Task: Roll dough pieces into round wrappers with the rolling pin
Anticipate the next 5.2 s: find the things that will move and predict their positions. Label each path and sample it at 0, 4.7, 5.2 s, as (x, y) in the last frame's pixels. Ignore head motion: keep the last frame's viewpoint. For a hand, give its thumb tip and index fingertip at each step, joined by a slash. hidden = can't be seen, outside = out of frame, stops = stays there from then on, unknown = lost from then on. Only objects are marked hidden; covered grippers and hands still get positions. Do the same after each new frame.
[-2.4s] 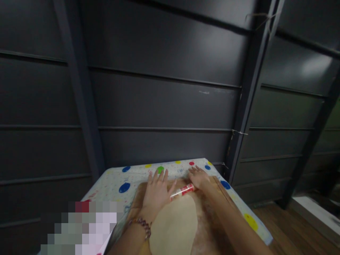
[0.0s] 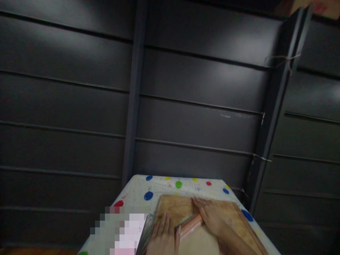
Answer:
flat round dough wrapper: (197, 240) (189, 234) (192, 239)
left hand: (173, 234)/(174, 221) outside/(194, 248) unknown

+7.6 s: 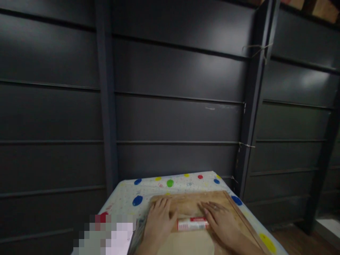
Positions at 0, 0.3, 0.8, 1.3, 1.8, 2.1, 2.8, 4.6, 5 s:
wooden rolling pin with red label: (191, 225) (192, 227) (189, 212) (193, 233) (181, 239) (187, 236) (184, 249) (187, 249) outside
right hand: (207, 214)/(201, 205) (209, 219)/(202, 209) (200, 197)/(198, 189) unknown

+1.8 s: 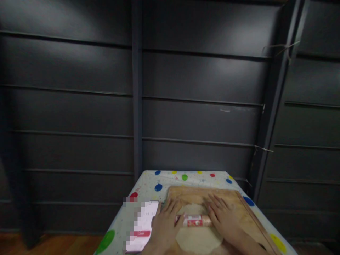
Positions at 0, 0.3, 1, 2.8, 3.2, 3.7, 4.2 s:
wooden rolling pin with red label: (195, 221) (200, 220) (198, 229) (200, 228) (205, 248) (203, 240) (200, 232)
left hand: (181, 217)/(182, 204) (192, 217)/(187, 204) (191, 220)/(189, 203) (191, 221)/(192, 213) unknown
right hand: (210, 213)/(205, 202) (202, 199)/(198, 190) (201, 221)/(197, 208) (205, 237)/(198, 221) outside/(213, 241) unknown

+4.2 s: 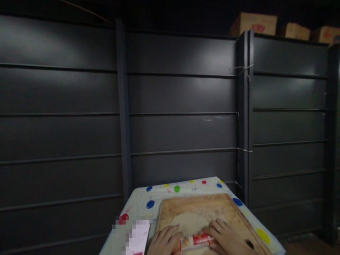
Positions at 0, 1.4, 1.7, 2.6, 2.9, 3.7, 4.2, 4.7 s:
wooden rolling pin with red label: (193, 242) (190, 219) (190, 217) (185, 214) (187, 213) stops
left hand: outside/(182, 237) (177, 206)/(177, 208) (175, 201)/(174, 201) (172, 199)/(170, 198) (170, 198)/(170, 200) unknown
right hand: (210, 245)/(203, 236) (198, 204)/(193, 199) (198, 195)/(196, 194) (197, 190)/(197, 192) (198, 188)/(198, 191) (197, 187)/(198, 191) (196, 187)/(198, 194) (196, 186)/(198, 194)

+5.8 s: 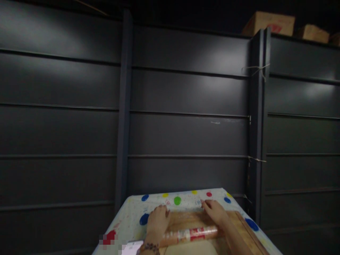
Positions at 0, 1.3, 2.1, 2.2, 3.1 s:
wooden rolling pin with red label: (190, 234) (190, 239) outside outside outside
right hand: (202, 201)/(204, 211) (202, 209)/(201, 213) outside/(209, 247) outside/(210, 245) outside/(211, 247)

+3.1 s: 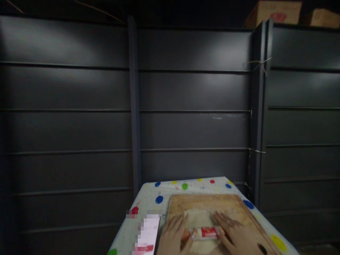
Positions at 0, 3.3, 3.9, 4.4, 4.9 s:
wooden rolling pin with red label: (202, 233) (193, 239) (198, 241) (203, 239) (203, 241)
right hand: (217, 231)/(212, 217) (204, 232)/(196, 221) (213, 224)/(206, 213) (207, 219)/(202, 211) (209, 228)/(201, 216)

